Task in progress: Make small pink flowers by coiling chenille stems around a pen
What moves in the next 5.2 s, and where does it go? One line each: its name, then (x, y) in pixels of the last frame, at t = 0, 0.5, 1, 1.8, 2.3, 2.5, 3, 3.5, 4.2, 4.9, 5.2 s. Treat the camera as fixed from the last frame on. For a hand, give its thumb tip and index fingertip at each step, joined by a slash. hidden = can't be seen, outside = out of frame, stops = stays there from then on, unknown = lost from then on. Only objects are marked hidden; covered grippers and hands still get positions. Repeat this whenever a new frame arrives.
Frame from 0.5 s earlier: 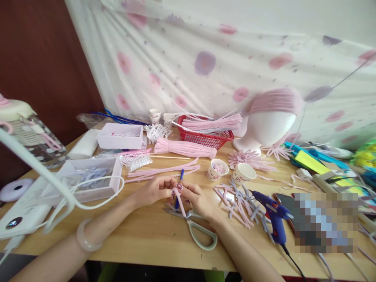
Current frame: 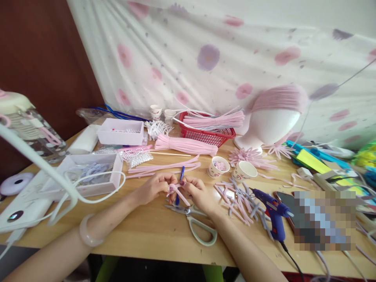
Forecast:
small pink chenille flower: (175, 190) (172, 187) (179, 187) (181, 183) (178, 182) (179, 181) (176, 177) (177, 177) (179, 188) (177, 180) (178, 183)
left hand: (172, 191)/(171, 189) (171, 186)/(170, 184) (183, 190)/(179, 188) (187, 186)/(183, 190) (181, 179)/(181, 183) (182, 177)/(181, 183) (177, 173)/(173, 177) (179, 176)/(175, 181) (178, 186)/(175, 190) (178, 182)/(175, 185) (169, 180)/(177, 183)
right hand: (179, 183)/(186, 191) (182, 181)/(189, 190) (180, 178)/(179, 192) (181, 180)/(181, 189) (181, 180)/(173, 202) (179, 185)/(176, 203) (176, 183)/(176, 181) (180, 182)/(177, 183) (179, 189)/(182, 194) (182, 188)/(180, 195) (180, 183)/(184, 189)

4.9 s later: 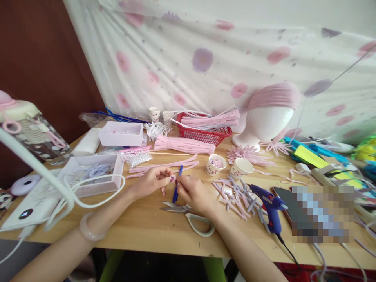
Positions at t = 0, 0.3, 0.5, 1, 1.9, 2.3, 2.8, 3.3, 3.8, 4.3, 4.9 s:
left hand: (176, 179)/(173, 182) (167, 178)/(175, 180) (169, 176)/(175, 173) (173, 176)/(175, 172) (172, 177)/(179, 166) (173, 173)/(177, 171) (173, 176)/(175, 165) (170, 173)/(173, 165) (175, 181)/(181, 177) (172, 181)/(177, 180) (174, 181)/(175, 183)
right hand: (180, 185)/(178, 191) (178, 180)/(182, 186) (179, 177)/(181, 183) (178, 178)/(172, 183) (176, 176)/(171, 180) (179, 177)/(174, 182) (178, 179)/(172, 181) (180, 176)/(176, 184) (179, 179)/(179, 184) (177, 181)/(173, 183) (178, 180)/(173, 176)

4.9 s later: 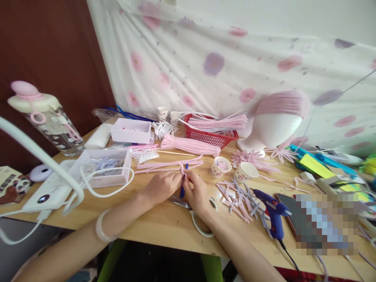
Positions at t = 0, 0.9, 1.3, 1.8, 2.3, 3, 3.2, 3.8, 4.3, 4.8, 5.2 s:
left hand: (180, 179)/(180, 182) (180, 170)/(177, 182) (177, 174)/(177, 180) (179, 171)/(177, 180) (179, 175)/(178, 183) (178, 179)/(186, 177) (177, 177)/(184, 175) (181, 179)/(185, 178) (183, 178)/(183, 180) (180, 180)/(182, 181) (180, 179)/(179, 181)
right hand: (184, 178)/(179, 174) (186, 177)/(178, 180) (186, 176)/(180, 177) (183, 180)/(178, 185) (182, 179)/(180, 189) (183, 177)/(182, 184) (183, 176)/(182, 186) (187, 176)/(186, 168) (185, 175)/(181, 177) (182, 173)/(183, 179) (186, 173)/(185, 180)

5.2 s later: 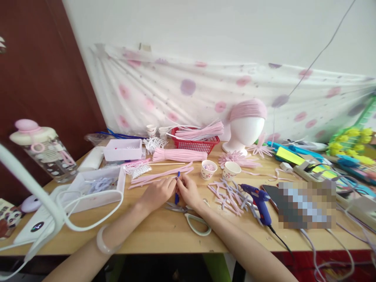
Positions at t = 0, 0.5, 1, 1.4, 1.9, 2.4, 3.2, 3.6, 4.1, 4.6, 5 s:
left hand: (173, 184)/(172, 186) (177, 186)/(175, 186) (176, 178)/(174, 185) (173, 179)/(175, 184) (178, 178)/(174, 182) (174, 175)/(173, 180) (174, 177)/(173, 184) (175, 179)/(174, 185) stops
right hand: (177, 177)/(178, 184) (178, 177)/(179, 182) (179, 172)/(179, 178) (179, 174)/(179, 180) (177, 175)/(179, 173) (174, 181)/(172, 174) (174, 182)/(172, 177) (175, 182)/(171, 176) (176, 182)/(171, 177) (176, 184)/(173, 177) (175, 187)/(173, 177)

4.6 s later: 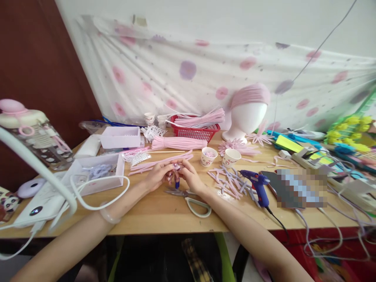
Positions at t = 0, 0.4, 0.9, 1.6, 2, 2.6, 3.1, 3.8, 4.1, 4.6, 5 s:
right hand: (177, 170)/(174, 163) (176, 173)/(173, 163) (179, 168)/(176, 155) (180, 171)/(175, 161) (178, 168)/(179, 161) (176, 168)/(173, 163) (174, 170)/(173, 166) (179, 159)/(181, 170) (183, 160)/(182, 164) (180, 163)/(178, 159) (179, 166)/(176, 156)

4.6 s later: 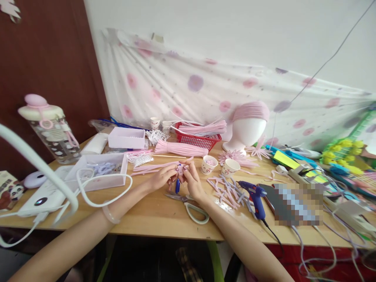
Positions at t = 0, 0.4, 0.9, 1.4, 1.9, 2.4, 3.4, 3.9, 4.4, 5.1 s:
left hand: (180, 172)/(178, 177) (178, 171)/(179, 178) (176, 172)/(170, 177) (181, 170)/(178, 177) (176, 174)/(175, 174) (178, 175)/(177, 175) stops
right hand: (183, 168)/(181, 164) (182, 171)/(179, 161) (179, 174)/(178, 164) (180, 174)/(179, 162) (178, 176)/(172, 167) (178, 174)/(179, 165) (182, 171)/(184, 166) (180, 169)/(182, 176) stops

